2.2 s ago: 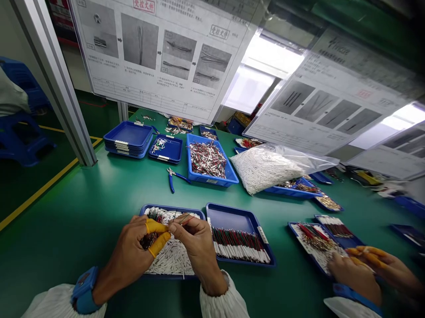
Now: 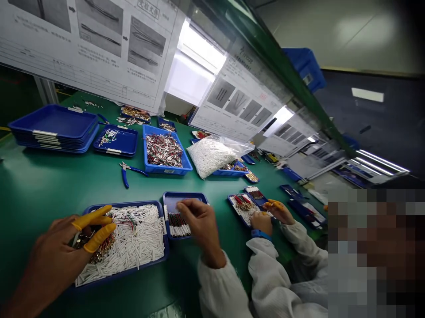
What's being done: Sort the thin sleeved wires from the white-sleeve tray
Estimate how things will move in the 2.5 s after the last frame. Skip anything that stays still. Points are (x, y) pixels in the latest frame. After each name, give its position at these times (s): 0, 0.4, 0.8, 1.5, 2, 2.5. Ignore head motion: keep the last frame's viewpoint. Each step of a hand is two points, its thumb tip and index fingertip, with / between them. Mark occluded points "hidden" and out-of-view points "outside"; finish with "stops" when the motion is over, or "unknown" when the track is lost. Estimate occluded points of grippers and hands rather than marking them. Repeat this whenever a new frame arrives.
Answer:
bunch of thin colored wires: (88, 237) (88, 238) (85, 238) (85, 237) (90, 238) (76, 237)
thin wire with white sleeve: (179, 211) (191, 224) hidden hidden hidden hidden
left hand: (108, 229)/(100, 219) (108, 229)/(100, 231) (108, 226)/(105, 212) (106, 223)/(110, 213) (112, 228)/(114, 211) (102, 219)/(106, 210)
right hand: (176, 204)/(175, 208) (190, 218)/(192, 226) (188, 213)/(186, 218) (144, 222)/(144, 227) (140, 222)/(139, 227) (136, 225)/(138, 218)

